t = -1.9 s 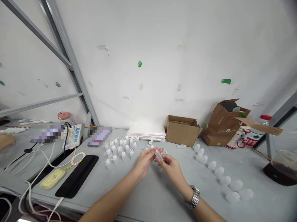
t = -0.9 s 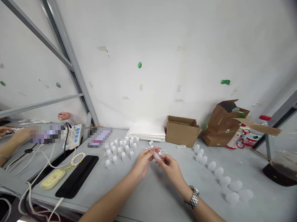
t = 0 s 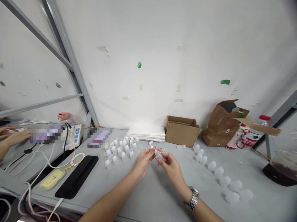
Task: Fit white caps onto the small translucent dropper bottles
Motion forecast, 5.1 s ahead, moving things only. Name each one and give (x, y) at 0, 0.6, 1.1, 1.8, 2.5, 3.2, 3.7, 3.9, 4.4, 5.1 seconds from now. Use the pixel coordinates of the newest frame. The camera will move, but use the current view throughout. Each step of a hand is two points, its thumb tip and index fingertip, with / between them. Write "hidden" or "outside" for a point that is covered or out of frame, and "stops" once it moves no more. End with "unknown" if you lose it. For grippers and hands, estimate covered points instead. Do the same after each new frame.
left hand: (155, 148)/(159, 150) (153, 147)/(159, 145) (156, 150)/(160, 146) (159, 152)/(162, 147) (157, 154)/(163, 149) (155, 152)/(162, 149) (155, 151)/(162, 149) (155, 151)/(162, 149) (157, 153)/(162, 151) (159, 154)/(163, 153)
right hand: (158, 158)/(159, 156) (157, 158)/(156, 156) (159, 157)/(159, 155) (158, 157)/(157, 156) (158, 160)/(159, 160) (157, 159)/(159, 160) (157, 159)/(159, 160) (156, 158)/(159, 161) (156, 159)/(159, 161) (156, 160)/(159, 163)

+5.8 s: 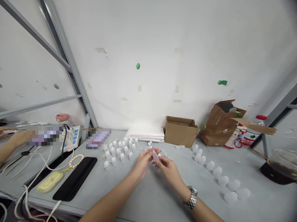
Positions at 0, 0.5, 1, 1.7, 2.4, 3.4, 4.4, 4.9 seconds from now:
left hand: (154, 149)/(158, 150) (156, 151)/(162, 151) (157, 153)/(161, 145) (158, 154)/(161, 145) (156, 150)/(160, 150) (159, 153)/(160, 148) (153, 148)/(156, 147) (154, 149)/(156, 143)
right hand: (155, 159)/(153, 161) (157, 157)/(157, 164) (161, 156)/(157, 165) (157, 161)/(159, 162) (157, 160)/(160, 161) (156, 160)/(160, 161) (157, 158)/(158, 159) (156, 158)/(154, 155)

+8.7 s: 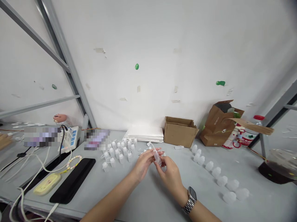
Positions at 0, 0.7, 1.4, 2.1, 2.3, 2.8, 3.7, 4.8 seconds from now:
left hand: (155, 152)/(160, 148) (155, 152)/(160, 152) (154, 151)/(160, 148) (156, 158)/(162, 150) (155, 156)/(161, 148) (153, 151)/(158, 148) stops
right hand: (157, 162)/(157, 162) (157, 163)/(157, 165) (157, 162)/(157, 161) (158, 162)/(158, 162) (159, 161)/(158, 160) (157, 161)/(156, 155) (156, 161)/(155, 160) (156, 159)/(156, 162)

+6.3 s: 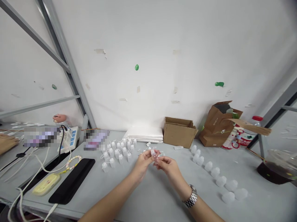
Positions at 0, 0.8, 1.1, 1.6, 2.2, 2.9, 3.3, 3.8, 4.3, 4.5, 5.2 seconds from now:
left hand: (157, 154)/(158, 151) (156, 154)/(156, 149) (155, 152)/(157, 148) (154, 153)/(159, 148) (154, 161)/(158, 148) (155, 155)/(159, 147) (154, 155)/(160, 148) (153, 154)/(159, 147) (154, 153)/(159, 147) (155, 153)/(160, 148) (155, 160)/(160, 148)

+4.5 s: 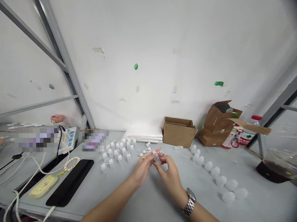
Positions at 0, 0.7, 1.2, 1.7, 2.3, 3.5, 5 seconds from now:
small translucent dropper bottle: (156, 157) (156, 157) (157, 158) (157, 157) (156, 157) (155, 156) (152, 152)
left hand: (154, 153)/(159, 148) (155, 160)/(160, 148) (154, 156)/(160, 149) (155, 157)/(161, 149) (153, 155)/(160, 149) (154, 153)/(158, 149) (155, 153)/(155, 146)
right hand: (156, 162)/(157, 162) (158, 162)/(157, 160) (160, 161)/(158, 161) (157, 161)/(158, 162) (152, 164)/(157, 164) (155, 162)/(152, 160) (167, 148)/(164, 145)

